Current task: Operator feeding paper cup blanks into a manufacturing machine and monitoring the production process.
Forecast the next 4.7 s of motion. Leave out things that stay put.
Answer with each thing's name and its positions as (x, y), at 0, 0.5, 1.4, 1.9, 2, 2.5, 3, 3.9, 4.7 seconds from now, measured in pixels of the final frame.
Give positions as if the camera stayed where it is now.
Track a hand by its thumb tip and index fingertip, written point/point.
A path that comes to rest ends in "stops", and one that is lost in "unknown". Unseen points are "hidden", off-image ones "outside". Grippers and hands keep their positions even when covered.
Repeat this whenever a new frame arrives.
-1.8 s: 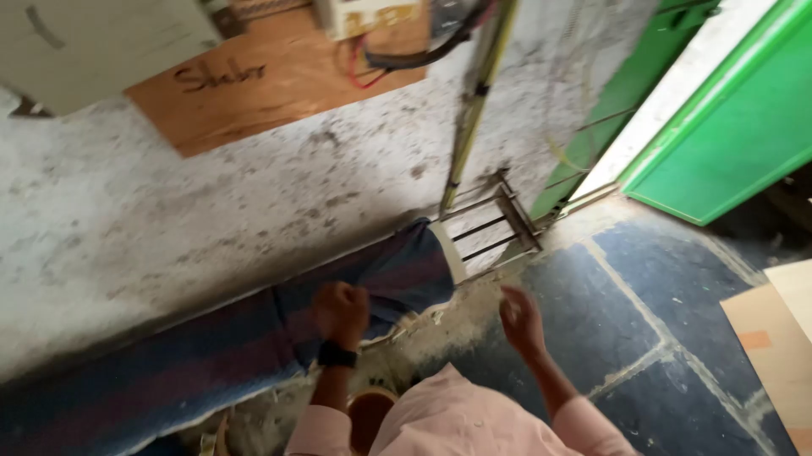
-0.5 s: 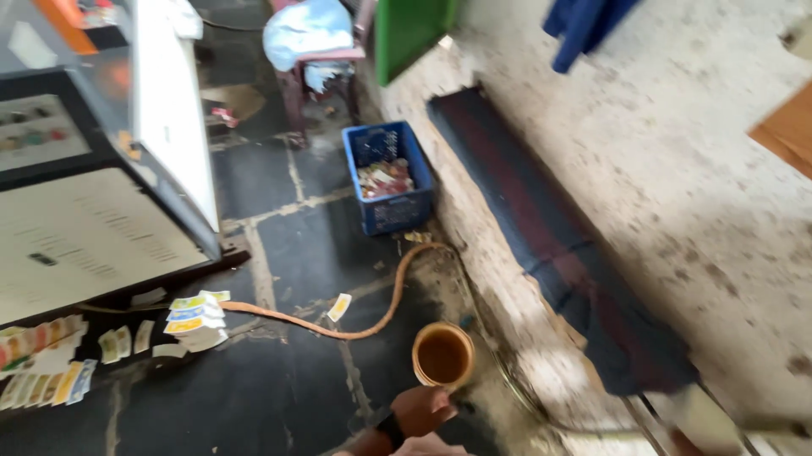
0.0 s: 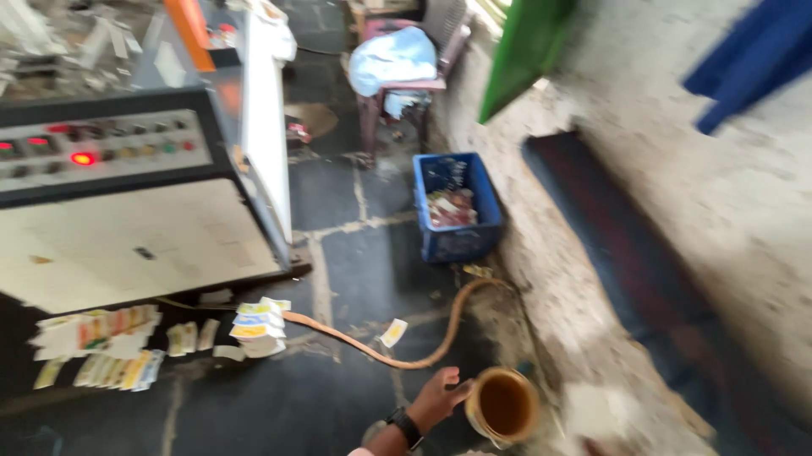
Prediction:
stack of white cup blanks: (596, 415) (356, 343) (348, 178) (322, 130) (320, 118) (289, 83) (246, 76) (215, 82) (236, 94)
left hand: (469, 384)/(459, 379) (368, 337)/(367, 325) (332, 173)/(302, 177) (304, 132)/(296, 143) (303, 121)/(294, 136) (280, 94)/(268, 115) (258, 77)/(236, 102) (235, 92)/(199, 105) (234, 102)/(219, 118)
right hand: (496, 451)/(511, 412) (372, 365)/(382, 331) (361, 186)/(358, 183) (331, 125)/(335, 125) (327, 113)/(331, 115) (288, 73)/(286, 78) (253, 78)/(231, 79) (234, 87)/(201, 82) (235, 93)/(235, 106)

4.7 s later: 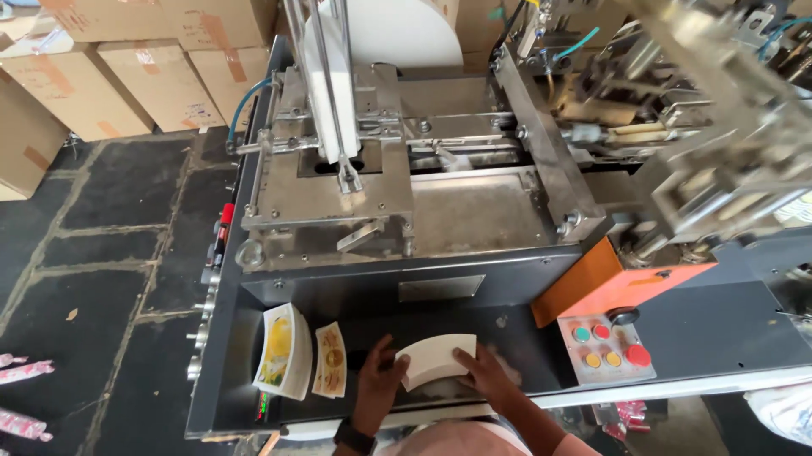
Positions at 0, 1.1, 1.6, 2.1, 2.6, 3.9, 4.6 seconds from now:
stack of white cup blanks: (436, 358) (389, 351) stops
orange printed cup blanks: (330, 360) (321, 359) (329, 359) (327, 356) (323, 346) (276, 341) (276, 341)
small batch of white cup blanks: hidden hidden hidden hidden hidden (404, 340) (455, 286)
left hand: (407, 363)/(389, 334) (367, 402)/(332, 371) (346, 387)/(324, 367) (337, 377)/(325, 372) (306, 389)/(296, 367) (403, 370)/(385, 327) (443, 302)/(441, 268)
right hand: (456, 350)/(454, 344) (436, 343)/(450, 318) (443, 339)/(448, 322) (479, 330)/(484, 316) (476, 328)/(480, 314) (414, 364)/(403, 338) (470, 314)/(465, 268)

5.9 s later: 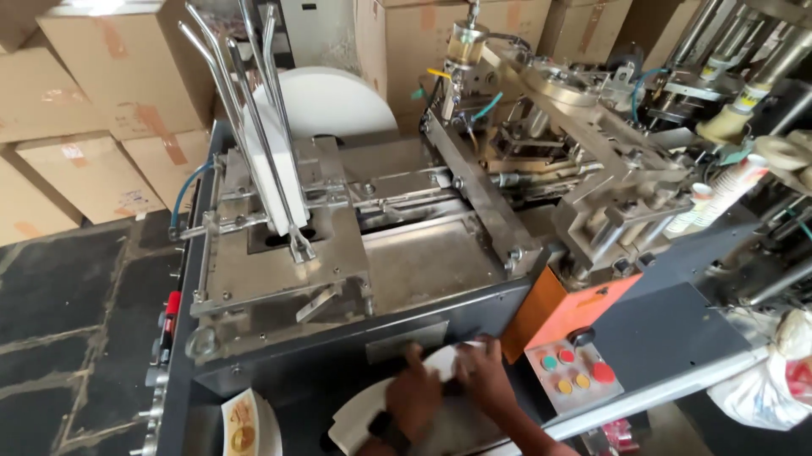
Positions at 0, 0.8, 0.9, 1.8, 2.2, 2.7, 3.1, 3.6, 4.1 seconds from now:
small batch of white cup blanks: hidden (374, 408) (375, 402) (440, 292) (441, 333) (447, 354) (455, 355) stops
small batch of white cup blanks: hidden hidden hidden hidden hidden hidden (383, 393) (396, 383) (437, 304)
left hand: (435, 365)/(419, 347) (376, 433)/(367, 388) (382, 431)/(367, 390) (428, 309)/(429, 281) (442, 339)/(437, 313) (443, 367)/(421, 347) (387, 417)/(362, 377) (395, 400)/(380, 357) (430, 323)/(427, 291)
right hand: (461, 362)/(467, 340) (394, 424)/(371, 413) (391, 416)/(371, 405) (456, 306)/(446, 273) (474, 339)/(453, 313) (458, 361)/(463, 338) (398, 415)/(384, 378) (409, 388)/(391, 360) (452, 316)/(440, 280)

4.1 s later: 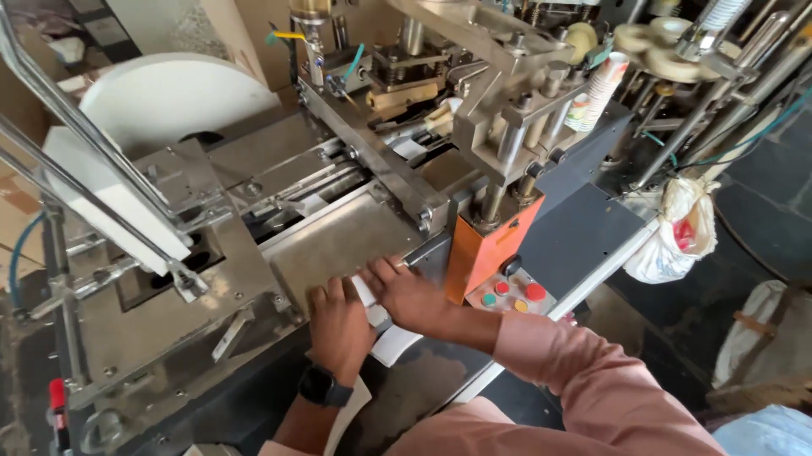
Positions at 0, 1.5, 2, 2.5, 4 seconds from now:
left hand: (362, 316)/(349, 284) (304, 99)/(301, 67) (281, 47)/(280, 51) (443, 334)/(438, 325) (335, 409)/(313, 399)

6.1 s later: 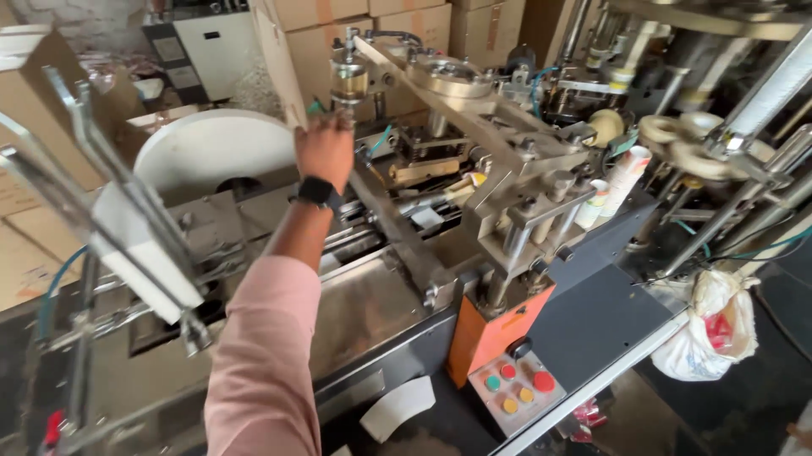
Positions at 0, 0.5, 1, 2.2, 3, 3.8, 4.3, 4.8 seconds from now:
small batch of white cup blanks: hidden hidden hidden outside (338, 397) outside outside outside
small batch of white cup blanks: hidden hidden hidden hidden hidden hidden outside (360, 435)
left hand: (341, 128)/(342, 120) (317, 84)/(316, 90) (339, 181)/(335, 192) outside (360, 368)/(364, 341) (367, 431)/(341, 412) outside outside/(335, 421)

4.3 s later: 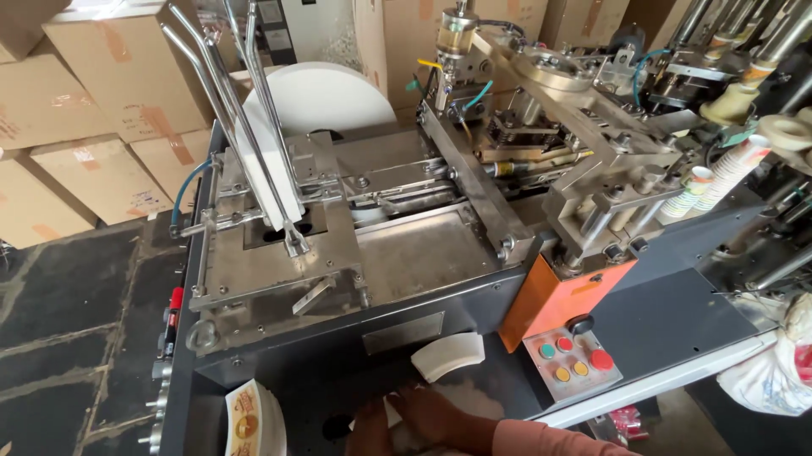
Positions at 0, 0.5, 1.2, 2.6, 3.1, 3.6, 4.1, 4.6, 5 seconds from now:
small batch of white cup blanks: (392, 408) (415, 348) (428, 284) (436, 341) (436, 341) hidden hidden hidden hidden
small batch of white cup blanks: hidden hidden hidden (387, 404) (416, 291) (424, 346) (428, 340) (453, 332) (453, 332)
left hand: (396, 439)/(386, 411) (398, 369)/(395, 331) (415, 299)/(419, 284) (386, 420)/(374, 388) (404, 301)/(400, 273) (423, 353)/(418, 318) (429, 361)/(399, 338) outside/(577, 436) outside
right hand: (401, 422)/(387, 391) (435, 361)/(416, 325) (450, 296)/(435, 270) (396, 409)/(383, 389) (426, 305)/(414, 269) (453, 355)/(434, 323) (448, 344)/(447, 326) outside outside

